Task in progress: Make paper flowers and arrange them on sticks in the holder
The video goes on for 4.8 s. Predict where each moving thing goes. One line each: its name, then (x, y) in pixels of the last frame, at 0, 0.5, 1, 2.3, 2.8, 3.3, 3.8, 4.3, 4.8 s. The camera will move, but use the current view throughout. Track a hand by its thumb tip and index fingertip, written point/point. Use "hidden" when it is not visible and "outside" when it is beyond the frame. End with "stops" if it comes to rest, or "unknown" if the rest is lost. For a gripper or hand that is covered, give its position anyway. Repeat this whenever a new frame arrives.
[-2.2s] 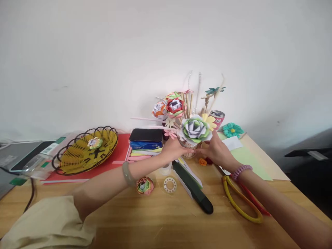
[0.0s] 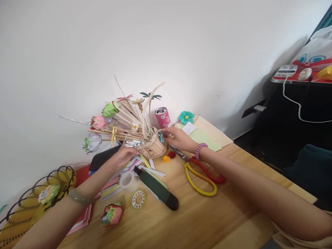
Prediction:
woven holder with paper flowers: (153, 145) (152, 145) (154, 146) (148, 150) (147, 150) (151, 150) (152, 145) stops
small light blue paper flower: (161, 138) (162, 136) (164, 137) (157, 141) (152, 144) (154, 146) (164, 139) (164, 141) (164, 143)
right hand: (167, 138)/(159, 134) (162, 140)/(161, 136) (164, 144)/(164, 139) (164, 137)/(158, 125) (163, 143)/(161, 146) (168, 141)/(164, 142) (167, 131)/(168, 129) (172, 130)/(173, 131) (166, 147)/(170, 149)

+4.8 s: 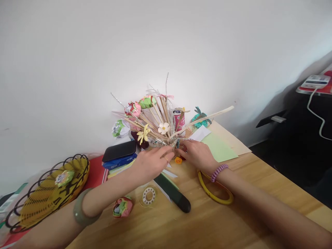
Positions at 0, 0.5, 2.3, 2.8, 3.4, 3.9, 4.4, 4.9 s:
small light blue paper flower: (177, 144) (178, 145) outside (101, 237) (100, 233) (120, 214) (184, 156) (178, 147)
left hand: (168, 160)/(173, 158) (165, 151)/(171, 147) outside outside/(100, 244) (100, 247)/(106, 233) (115, 227)/(120, 216) (161, 165)/(166, 157) (167, 148)/(170, 144)

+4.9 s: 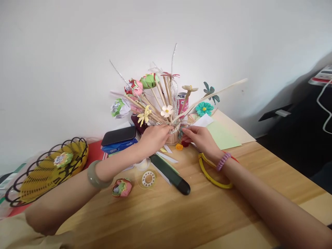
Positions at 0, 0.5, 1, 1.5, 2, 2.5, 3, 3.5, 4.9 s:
woven holder with paper flowers: (169, 133) (169, 133) (169, 134) (169, 133) (169, 133) (169, 133) (168, 133) (169, 133) (162, 126)
left hand: (169, 134)/(173, 130) (168, 134)/(173, 130) (175, 135)/(172, 137) (174, 134)/(172, 139) (172, 135)/(172, 139) (173, 134)/(172, 139) (172, 136)/(170, 139) (171, 136)/(170, 139) (138, 134)/(144, 136)
right hand: (183, 129)/(182, 136) (181, 134)/(181, 133) (183, 133)/(180, 134) (183, 133)/(180, 134) (182, 133)/(180, 134) (182, 134)/(181, 134) (182, 134)/(180, 133) (181, 134)/(179, 134) (179, 141)/(176, 138)

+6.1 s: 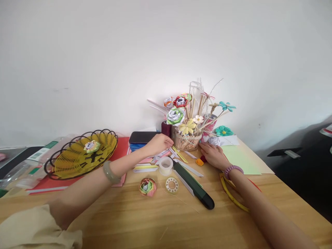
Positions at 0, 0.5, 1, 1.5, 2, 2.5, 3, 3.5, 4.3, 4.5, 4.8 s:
pink, green and yellow paper rose: (147, 186) (147, 186) (147, 186) (147, 186) (148, 177) (149, 159) (150, 156) (151, 156) (153, 159) stops
left hand: (169, 148)/(175, 145) (156, 150)/(160, 150) (140, 164)/(143, 170) (133, 172)/(133, 181) (152, 185)/(154, 166) (140, 140)/(158, 159) (150, 156)/(155, 146) (153, 161)/(156, 144) (155, 162)/(160, 149) stops
right hand: (199, 151)/(199, 145) (205, 155)/(201, 150) (197, 182)/(194, 183) (184, 182)/(181, 181) (155, 181)/(154, 172) (154, 161)/(149, 152) (157, 160)/(157, 161) (155, 162)/(158, 165) (157, 160)/(158, 169) (160, 163)/(159, 165) (160, 163)/(159, 165)

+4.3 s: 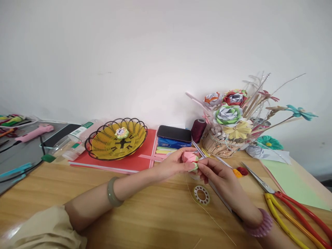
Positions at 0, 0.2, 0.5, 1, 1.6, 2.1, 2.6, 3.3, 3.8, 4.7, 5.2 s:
right hand: (198, 164)/(196, 173) (199, 167)/(196, 169) (199, 168)/(197, 169) (200, 163)/(199, 172) (202, 162)/(201, 175) (203, 165)/(203, 178) (200, 164)/(204, 177) (198, 171)/(199, 176) (200, 169)/(199, 178) (196, 175)/(199, 180) (200, 175)/(199, 180)

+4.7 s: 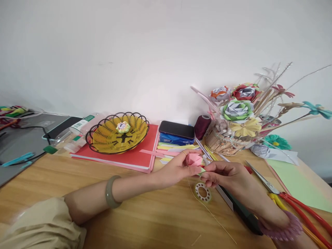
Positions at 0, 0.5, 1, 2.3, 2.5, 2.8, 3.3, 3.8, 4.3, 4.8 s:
pink, green and yellow paper rose: (195, 163) (194, 162) (195, 163) (195, 164) (194, 162) (194, 162) (194, 161) (197, 166) (199, 185) (198, 166)
left hand: (206, 169)/(204, 154) (206, 168)/(204, 153) (207, 170)/(204, 155) (207, 173)/(204, 156) (206, 170)/(203, 154) (206, 168)/(203, 154) (204, 167)/(202, 154) (196, 156)/(201, 156) (195, 155)/(206, 188) (200, 163)/(204, 159)
right hand: (200, 173)/(201, 178) (204, 173)/(202, 177) (198, 179)/(202, 179) (196, 179)/(204, 181) (197, 177)/(201, 180) (202, 172)/(201, 179) (202, 172)/(198, 177) (212, 164)/(207, 160) (202, 171)/(203, 178) (216, 153)/(215, 168)

